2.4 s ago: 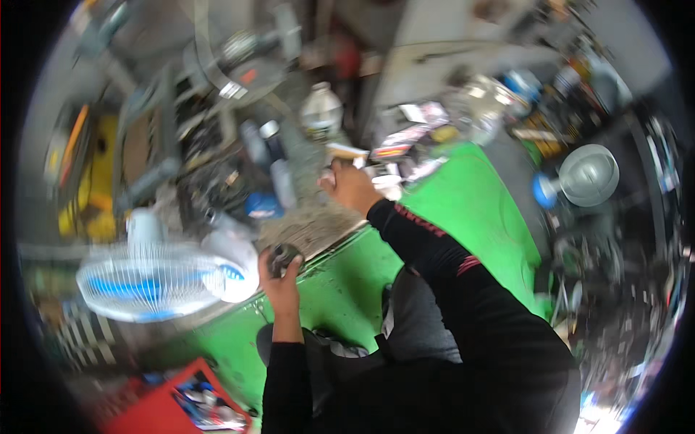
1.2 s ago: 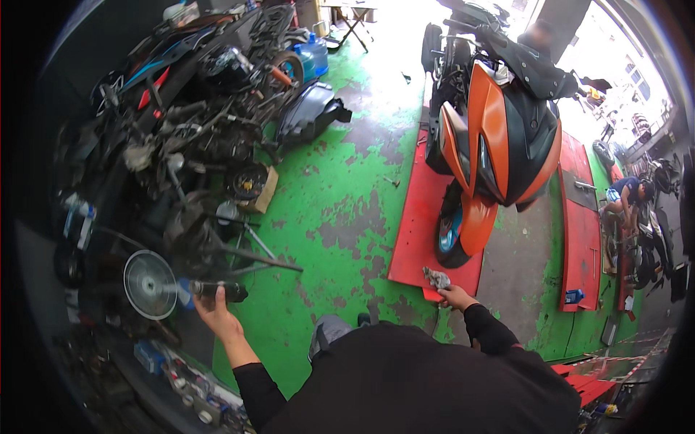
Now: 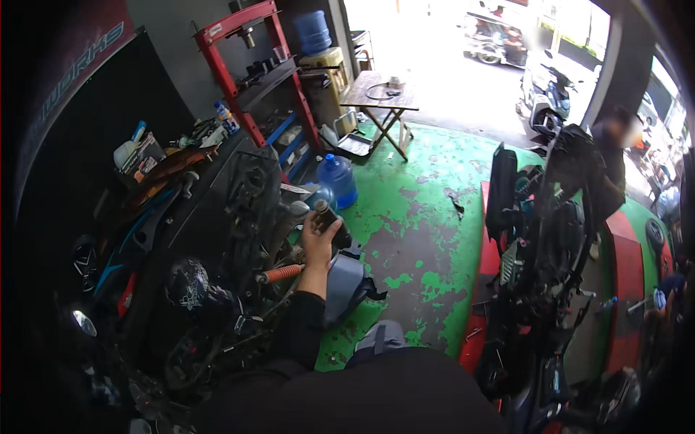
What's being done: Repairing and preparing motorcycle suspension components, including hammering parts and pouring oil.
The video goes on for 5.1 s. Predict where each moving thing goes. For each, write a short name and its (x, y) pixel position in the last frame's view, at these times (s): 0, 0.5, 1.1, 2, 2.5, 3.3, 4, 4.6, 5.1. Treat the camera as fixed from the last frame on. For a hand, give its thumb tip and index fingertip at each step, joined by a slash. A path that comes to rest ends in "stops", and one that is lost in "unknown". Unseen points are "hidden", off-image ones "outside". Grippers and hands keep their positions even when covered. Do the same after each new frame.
small dark oil bottle: (331, 226) (360, 122) (351, 80) (290, 127) (282, 141) (280, 138) (321, 94) (326, 85) (346, 82)
plastic bottle with green and white label: hidden hidden hidden (220, 81) (184, 141) (201, 88) (408, 81) (406, 85) (414, 91)
black cap with white nozzle: hidden hidden hidden (213, 78) (174, 141) (194, 80) (404, 70) (409, 74) (415, 78)
left hand: (338, 221)/(323, 207) (365, 119)/(354, 115) (356, 78)/(346, 77) (296, 122)/(287, 128) (286, 136)/(279, 141) (285, 136)/(275, 137) (324, 92)/(312, 95) (331, 84)/(320, 84) (352, 82)/(340, 81)
right hand: (477, 371)/(476, 373) (480, 229)/(481, 233) (474, 133)/(475, 134) (254, 76)/(250, 78) (183, 148)/(182, 144) (202, 100)/(199, 92) (410, 86)/(408, 77) (409, 92)/(412, 84) (416, 96)/(419, 88)

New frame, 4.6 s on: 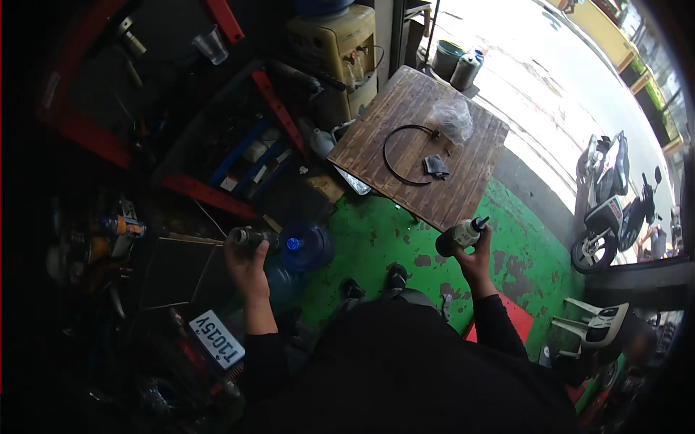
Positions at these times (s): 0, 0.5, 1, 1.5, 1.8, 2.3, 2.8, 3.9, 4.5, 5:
small dark oil bottle: (255, 239) (295, 271) (296, 409) outside outside outside outside outside outside outside
plastic bottle with green and white label: (458, 238) (462, 267) (425, 259) (298, 376) (282, 431) outside outside outside outside outside
black cap with white nozzle: (480, 222) (482, 250) (421, 237) (277, 377) (261, 433) outside outside outside outside outside
left hand: (267, 243)/(244, 228) (312, 274)/(286, 254) (309, 392)/(286, 395) outside outside outside outside outside outside outside
right hand: (454, 248)/(474, 226) (458, 272)/(478, 249) (424, 253)/(421, 218) (307, 361)/(279, 340) (290, 415)/(260, 406) (245, 433)/(224, 427) outside outside outside outside

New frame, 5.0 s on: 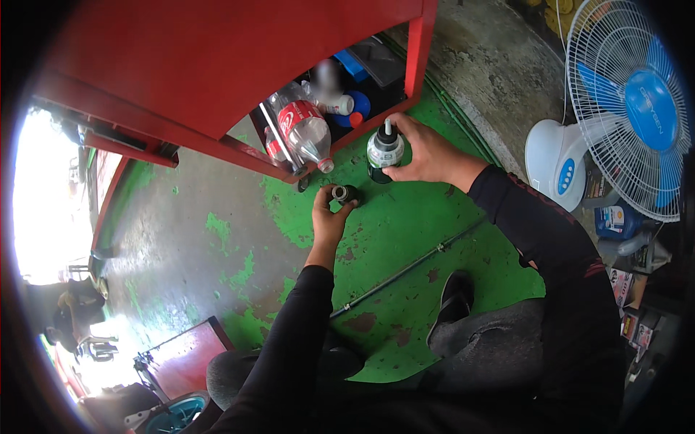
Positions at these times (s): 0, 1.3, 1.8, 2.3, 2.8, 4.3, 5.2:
plastic bottle with green and white label: (384, 153) (377, 136) (405, 158) (409, 157) (402, 136) (411, 142) (389, 110)
black cap with white nozzle: (388, 132) (393, 94) (425, 109) (413, 104) (402, 79) (414, 93) (453, 70)
left hand: (355, 204)/(339, 190) (395, 159)/(355, 129) (414, 184)/(397, 136) (415, 190)/(408, 144) (415, 168)/(389, 123) (418, 170)/(402, 133) (402, 131)/(383, 97)
right hand: (390, 170)/(388, 130) (361, 121)/(406, 111) (400, 139)/(424, 114) (413, 127)/(399, 96) (395, 101)/(385, 75) (423, 106)/(403, 75) (452, 82)/(445, 51)

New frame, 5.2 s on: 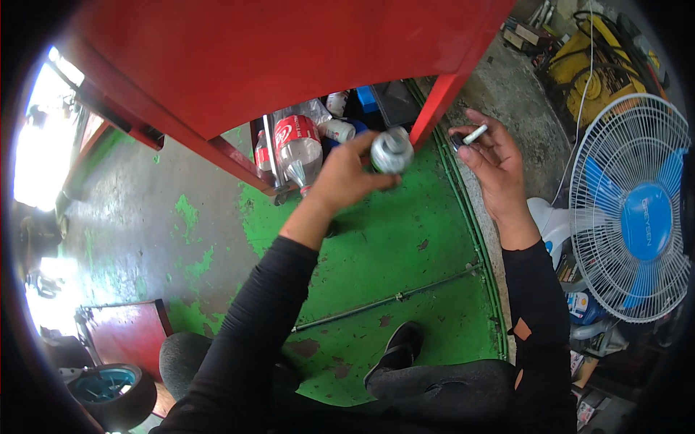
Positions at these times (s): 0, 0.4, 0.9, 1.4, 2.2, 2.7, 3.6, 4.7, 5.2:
small dark oil bottle: (330, 227) (330, 227) (330, 227) (330, 227) (330, 227) (330, 227) (322, 225) (337, 219) (373, 246)
plastic bottle with green and white label: (389, 155) (354, 93) (364, 106) (379, 113) (352, 110) stops
black cap with white nozzle: (468, 138) (474, 136) (454, 148) (353, 173) (397, 170) (344, 209) (319, 223) (347, 212) (386, 246)
left hand: (395, 181)/(387, 140) (363, 110)/(350, 80) (369, 127)/(356, 100) (388, 131)/(371, 100) (354, 126)/(344, 87) (318, 189)/(314, 174) (335, 230)/(323, 213) (345, 228)/(339, 208) (394, 266)/(391, 229)
right hand: (462, 150)/(466, 115) (468, 149)/(472, 118) (447, 163)/(451, 131) (350, 184)/(360, 154) (392, 183)/(394, 161) (349, 224)/(340, 205) (328, 227)/(316, 217) (332, 239)/(313, 221) (404, 268)/(390, 226)

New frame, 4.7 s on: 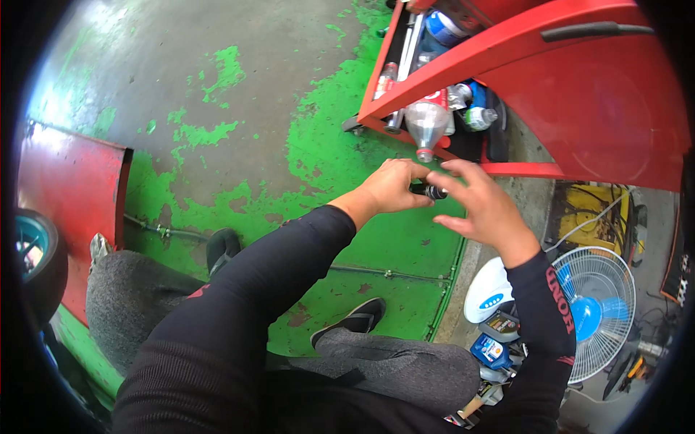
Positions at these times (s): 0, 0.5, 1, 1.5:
small dark oil bottle: (420, 190) (514, 247) (637, 282) hidden
black cap with white nozzle: (438, 192) (541, 256) (659, 284) hidden
left hand: (427, 202)/(430, 184) (513, 265)/(518, 242) (626, 304)/(642, 265) unknown
right hand: (445, 213)/(444, 191) (543, 271)/(549, 248) (664, 301)/(648, 306) unknown

